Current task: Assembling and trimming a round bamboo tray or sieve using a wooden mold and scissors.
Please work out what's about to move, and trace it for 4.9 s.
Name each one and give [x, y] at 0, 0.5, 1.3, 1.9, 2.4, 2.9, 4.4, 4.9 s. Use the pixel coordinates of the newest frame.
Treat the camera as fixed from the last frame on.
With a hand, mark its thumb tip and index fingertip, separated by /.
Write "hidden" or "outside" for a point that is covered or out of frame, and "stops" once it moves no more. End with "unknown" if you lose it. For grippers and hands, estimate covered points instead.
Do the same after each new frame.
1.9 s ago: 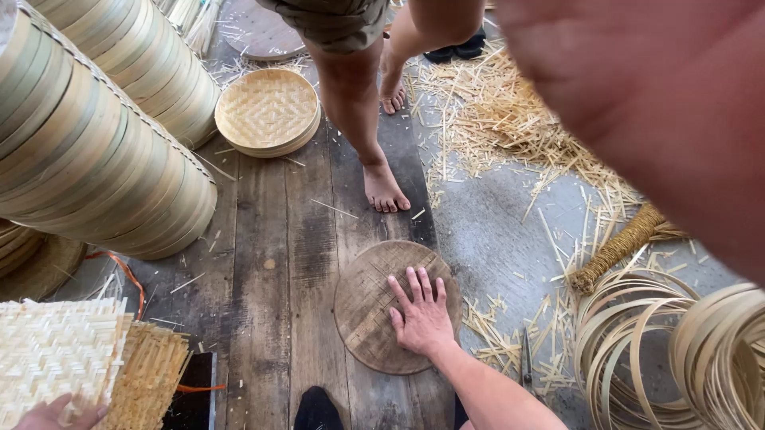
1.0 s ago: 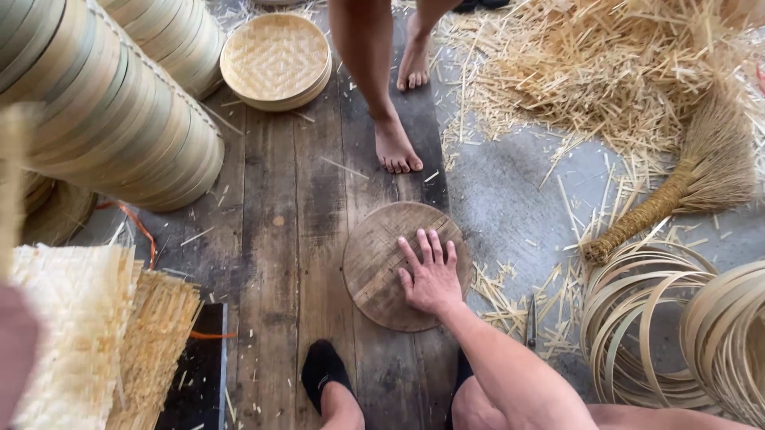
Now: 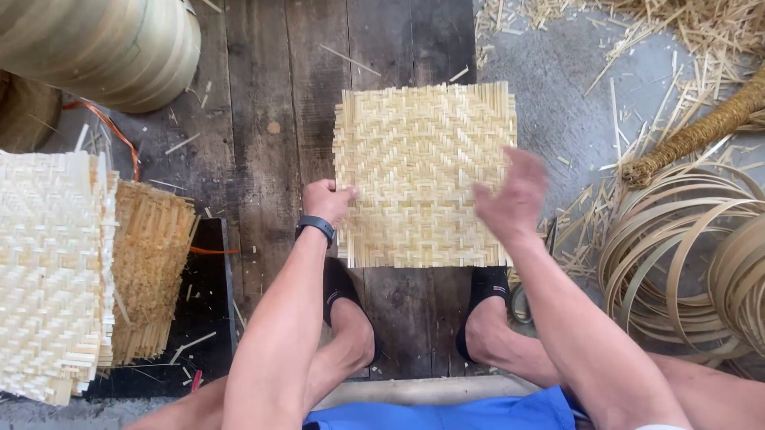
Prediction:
woven bamboo mat: [426, 176] [476, 173] [409, 187] [386, 182] [419, 181] stops
thin bamboo hoop: hidden hidden hidden hidden hidden [473, 286] [414, 267] [415, 265]
left hand: [358, 191]/[350, 192] [445, 233]/[447, 223] [352, 197]/[338, 197] [339, 193]/[320, 192] [367, 182]/[324, 140] [383, 107]/[396, 103] [337, 191]/[333, 178] [343, 190]/[337, 182]
right hand: [474, 189]/[504, 157] [447, 235]/[446, 214] [459, 187]/[469, 147] outside unknown

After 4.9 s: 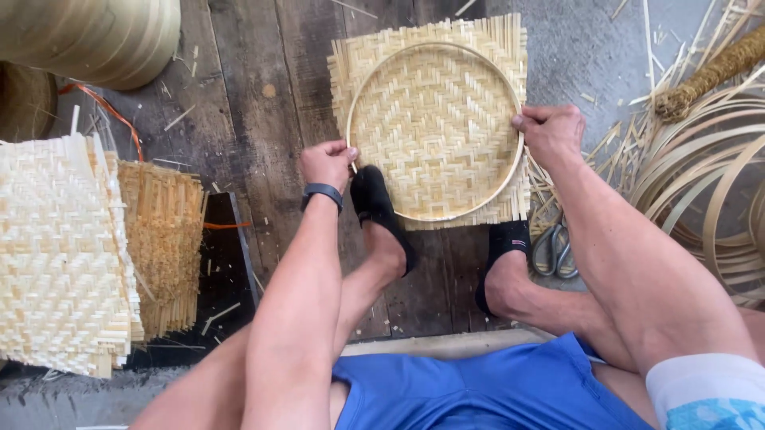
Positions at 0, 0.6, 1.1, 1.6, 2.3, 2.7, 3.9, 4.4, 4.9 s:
woven bamboo mat: [430, 124] [430, 124] [441, 125] [437, 117] [434, 138] [425, 136] [416, 131] [424, 134] [436, 142]
thin bamboo hoop: [435, 220] [428, 217] [427, 232] [427, 224] [418, 235] [414, 235] [412, 209] [421, 220] [434, 219]
left hand: [354, 150]/[346, 142] [353, 148]/[349, 144] [429, 58]/[426, 47] [426, 46]/[426, 45] [422, 39]/[420, 57] [380, 53]/[379, 82] [309, 115]/[308, 124] [312, 136]/[334, 138] [360, 125]/[353, 139]
right hand: [515, 120]/[526, 109] [513, 119]/[518, 111] [408, 216]/[410, 167] [446, 51]/[446, 16] [482, 50]/[483, 81] [481, 48]/[481, 83] [608, 52]/[601, 74] [533, 102]/[499, 116] [530, 125]/[524, 125]

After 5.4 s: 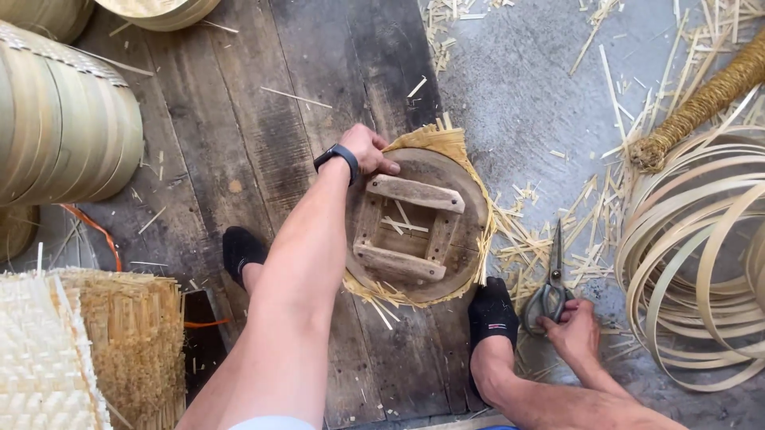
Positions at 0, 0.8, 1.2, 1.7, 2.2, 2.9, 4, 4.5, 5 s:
round wooden mold: [412, 225] [412, 225] [407, 222] [409, 214] [406, 218] [403, 218] [396, 216] stops
woven bamboo mat: [412, 222] [413, 221] [408, 218] [409, 214] [406, 218] [403, 216] [396, 216] stops
thin bamboo hoop: [412, 302] [411, 301] [398, 299] [399, 294] [399, 296] [411, 295] [389, 295] [409, 292] [399, 294]
metal scissors: [553, 287] [503, 209] [503, 184] [494, 174] [503, 177] [475, 158] [498, 173] [496, 167] [489, 167]
left hand: [396, 170]/[387, 150] [419, 172]/[398, 136] [437, 168]/[356, 176] [451, 186]/[379, 165] [457, 212]/[403, 161] [455, 238]/[431, 167] [457, 233]/[402, 192] [449, 263]/[417, 200] [426, 278]/[422, 210]
right hand: [540, 318]/[570, 305] [503, 230]/[533, 217] [501, 196]/[532, 179] [504, 187]/[527, 172] [519, 184]/[538, 175] [492, 173]/[515, 154] [518, 188]/[532, 175] [513, 181]/[532, 173] [499, 175]/[519, 163]

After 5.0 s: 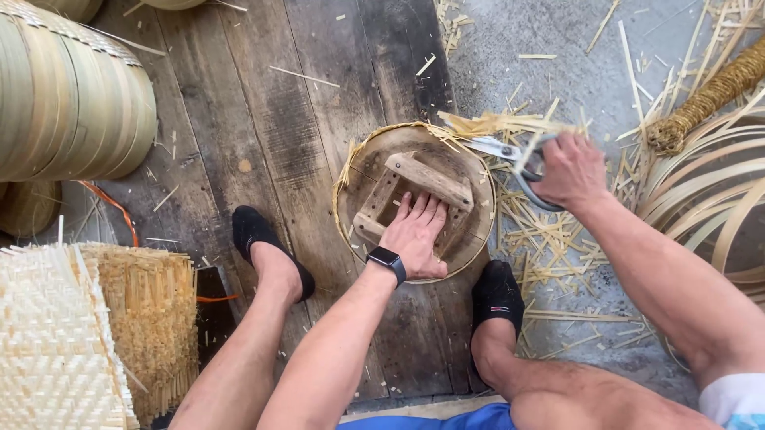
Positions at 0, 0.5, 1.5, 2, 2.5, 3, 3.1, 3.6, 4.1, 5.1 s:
thin bamboo hoop: [415, 282] [419, 283] [430, 279] [419, 279] [416, 282] [413, 283] [413, 283] [415, 278] [415, 278] [422, 281]
metal scissors: [514, 155] [499, 145] [496, 146] [490, 141] [495, 143] [489, 143] [496, 143] [568, 205] [586, 144] [574, 148]
left hand: [443, 267]/[442, 199] [426, 276]/[446, 213] [460, 237]/[440, 167] [443, 245]/[457, 182] [429, 252]/[464, 210] [426, 256]/[457, 231] [423, 257]/[456, 233] [427, 256]/[459, 234] [427, 129]/[430, 117] [367, 156]/[362, 154]
right hand: [524, 163]/[547, 150] [506, 163]/[538, 140] [501, 162]/[533, 146] [498, 159]/[530, 134] [513, 161]/[539, 140] [508, 162]/[534, 142] [518, 155]/[537, 150] [557, 215]/[572, 216] [567, 191]/[596, 181] [494, 230]/[496, 224]

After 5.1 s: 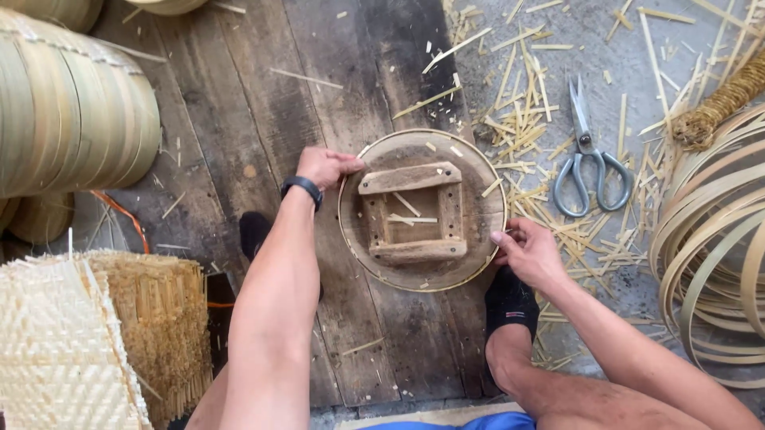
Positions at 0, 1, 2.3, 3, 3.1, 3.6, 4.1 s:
round wooden mold: [421, 210] [425, 189] [586, 172] [561, 187] [539, 197] [436, 198] [431, 208]
woven bamboo mat: [421, 210] [425, 187] [225, 82] [228, 32] [224, 43] stops
thin bamboo hoop: [421, 290] [429, 275] [241, 165] [241, 113] [229, 121] stops
woven bamboo mat: [66, 346] [66, 346] [66, 346] [66, 346] [66, 346] [66, 346] [63, 364]
left hand: [361, 162]/[355, 159] [392, 254]/[384, 251] [239, 157]/[249, 149] [251, 113]/[255, 108] [252, 110]/[259, 107] [253, 238]/[230, 214] [249, 269]/[230, 240]
right hand: [493, 233]/[495, 227] [502, 226]/[506, 223] [647, 219]/[626, 196] [619, 206]/[600, 193] [595, 219]/[572, 196] [519, 207]/[466, 165] [496, 239]/[485, 236]

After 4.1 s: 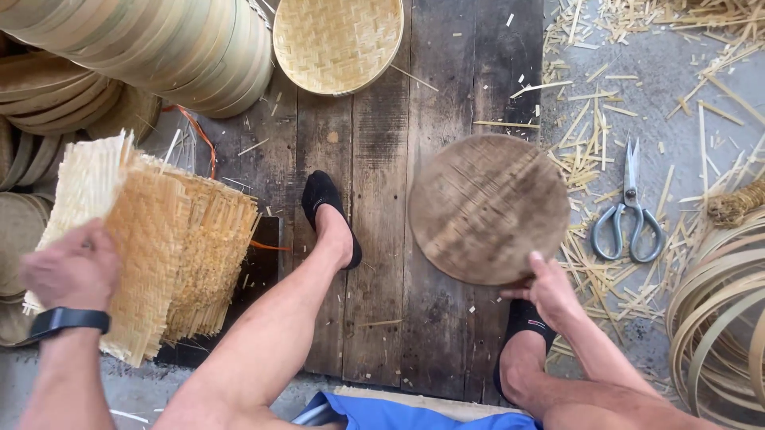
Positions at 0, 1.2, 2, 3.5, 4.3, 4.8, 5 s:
round wooden mold: [488, 209] [468, 207] hidden hidden hidden hidden hidden
woven bamboo mat: [119, 245] [68, 144] [479, 207] [468, 201] [447, 199] [483, 215] [483, 215]
thin bamboo hoop: hidden hidden hidden hidden hidden [655, 283] [572, 265]
left hand: [314, 215]/[305, 186] [368, 210]/[374, 192] [404, 206]/[394, 203] [400, 207]/[392, 196] [388, 199]/[373, 190] [443, 131]/[447, 108] [440, 101]/[475, 102]
right hand: [539, 249]/[524, 251] [565, 252]/[544, 256] [549, 216]/[570, 206] [694, 253]/[705, 200] outside outside outside

